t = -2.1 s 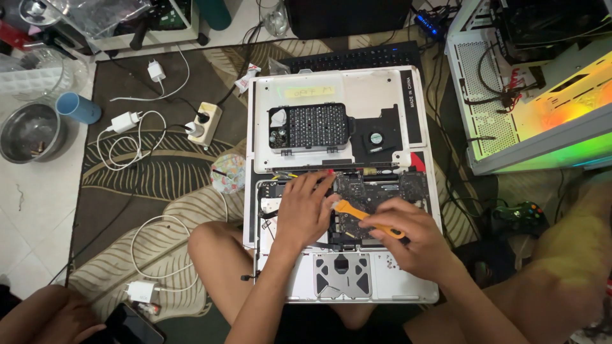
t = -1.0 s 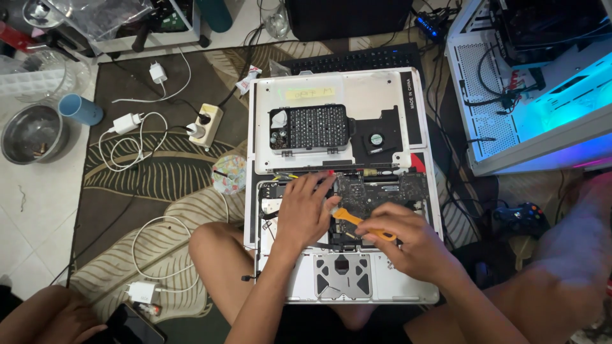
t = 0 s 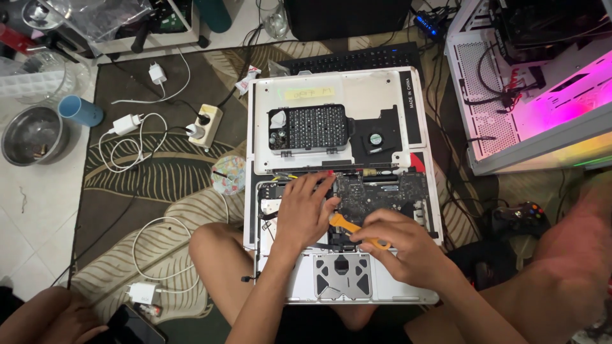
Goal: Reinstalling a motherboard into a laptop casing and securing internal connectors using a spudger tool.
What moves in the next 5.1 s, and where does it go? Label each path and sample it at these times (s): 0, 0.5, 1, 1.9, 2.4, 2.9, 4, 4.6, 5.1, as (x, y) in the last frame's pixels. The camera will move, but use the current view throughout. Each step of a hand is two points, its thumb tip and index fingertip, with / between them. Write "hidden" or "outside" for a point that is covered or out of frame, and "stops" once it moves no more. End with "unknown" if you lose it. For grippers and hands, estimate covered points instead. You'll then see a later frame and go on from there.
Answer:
small orange cleaning brush: (360, 231) (364, 225) (347, 238) (362, 238) (370, 225) (373, 227) (373, 222) (373, 225) (374, 228)
right hand: (364, 249)/(354, 242) (371, 245)/(356, 232) (353, 259)/(342, 248) (367, 248)/(358, 245) (368, 232)/(365, 230) (373, 230)/(367, 233) (372, 234)/(368, 233) (372, 233)/(366, 232) (373, 234)/(373, 241)

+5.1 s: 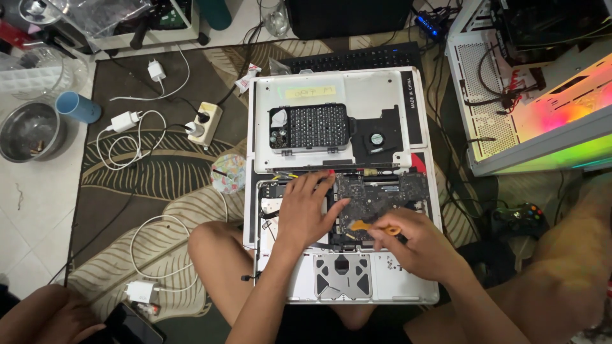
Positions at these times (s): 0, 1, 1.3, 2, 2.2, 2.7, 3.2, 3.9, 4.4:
small orange cleaning brush: (375, 227) (385, 219) (387, 214) (396, 209) (399, 210) (401, 209) (401, 220) (418, 213) (421, 208)
right hand: (374, 233)/(373, 240) (386, 221)/(387, 233) (389, 215)/(388, 228) (394, 211)/(396, 226) (399, 207)/(401, 219) (404, 208)/(405, 220) (407, 214)/(399, 223) (427, 215)/(419, 220) (428, 207)/(420, 209)

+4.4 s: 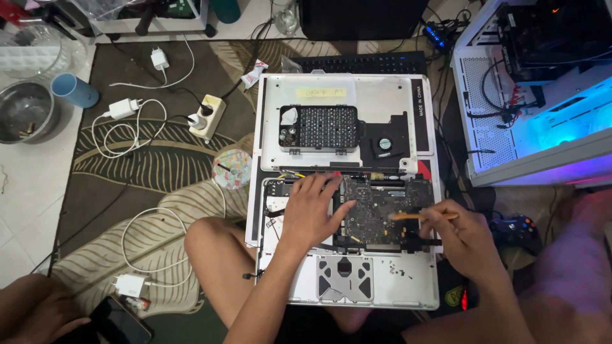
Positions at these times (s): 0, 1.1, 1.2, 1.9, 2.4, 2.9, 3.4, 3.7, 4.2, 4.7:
small orange cleaning brush: (424, 216) (425, 215) (424, 213) (435, 210) (433, 218) (431, 214) (430, 211) (430, 211) (429, 211) (430, 218)
right hand: (432, 215)/(422, 217) (434, 213)/(425, 218) (433, 215)/(425, 222) (445, 209)/(437, 211) (445, 211)/(434, 214) (440, 214)/(431, 215) (438, 215)/(429, 215) (438, 214)/(430, 214) (437, 215)/(428, 216) (439, 221)/(428, 225)

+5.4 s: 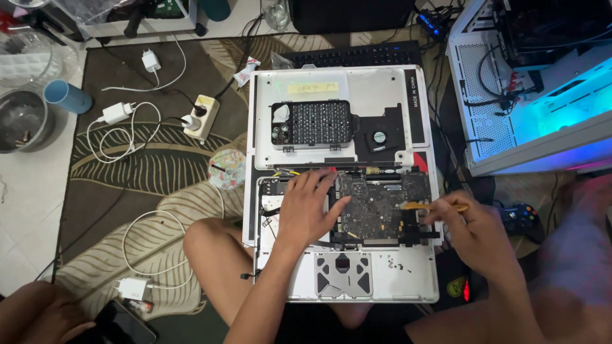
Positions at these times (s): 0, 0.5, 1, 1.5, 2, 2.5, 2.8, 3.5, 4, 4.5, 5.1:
small orange cleaning brush: (432, 206) (439, 201) (458, 188) (463, 187) (451, 182) (441, 196) (435, 194) (401, 192) (389, 190) (377, 192) (367, 193)
left hand: (347, 198)/(333, 172) (349, 198)/(333, 172) (348, 197)/(333, 173) (349, 198)/(334, 172) (349, 197)/(333, 172) (349, 198)/(334, 174) (350, 201)/(337, 175) (350, 201)/(336, 176) (348, 204)/(337, 177) (348, 201)/(337, 177) (330, 195)/(337, 179)
right hand: (444, 207)/(435, 216) (448, 197)/(441, 201) (465, 189)/(460, 191) (471, 185)/(462, 189) (456, 187)/(450, 188) (450, 191)/(441, 194) (437, 192)/(427, 201) (402, 193)/(396, 199) (390, 194)/(384, 195) (377, 198)/(371, 195) (372, 197)/(365, 198)

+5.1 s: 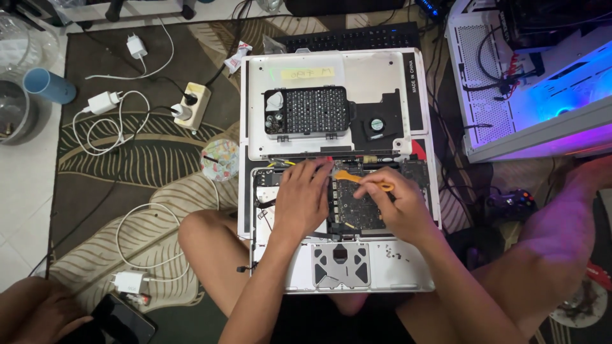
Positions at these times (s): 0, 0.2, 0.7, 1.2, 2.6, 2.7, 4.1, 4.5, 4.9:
small orange cleaning brush: (363, 181) (364, 178) (365, 181) (365, 181) (365, 181) (364, 174) (388, 214) (389, 195) (404, 201)
right hand: (369, 184)/(361, 185) (368, 184)/(361, 185) (370, 186)/(361, 185) (371, 188)/(364, 185) (371, 185)/(361, 181) (371, 184)/(361, 182) (391, 207)/(386, 218) (395, 201)/(387, 200) (412, 196)/(404, 202)

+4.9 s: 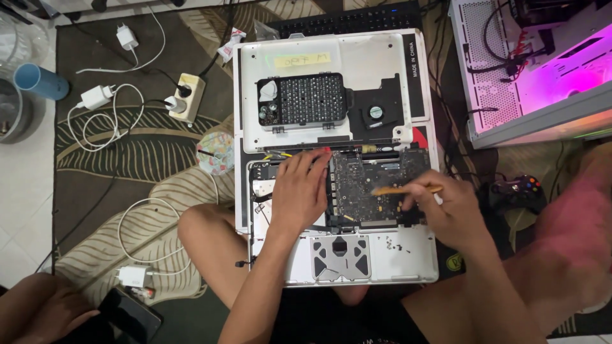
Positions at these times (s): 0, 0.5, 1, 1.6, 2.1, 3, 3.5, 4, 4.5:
small orange cleaning brush: (406, 189) (438, 182) (448, 172) (430, 180) (424, 195) (453, 205) (421, 191) (408, 190) (396, 198)
left hand: (325, 173)/(332, 154) (322, 174)/(329, 150) (323, 174)/(328, 149) (338, 174)/(328, 151) stops
right hand: (415, 184)/(407, 190) (452, 174)/(443, 178) (460, 167)/(452, 176) (435, 177)/(427, 181) (427, 192)/(428, 201) (460, 191)/(457, 205) (428, 197)/(426, 206) (409, 198)/(408, 206) (396, 207)/(392, 210)

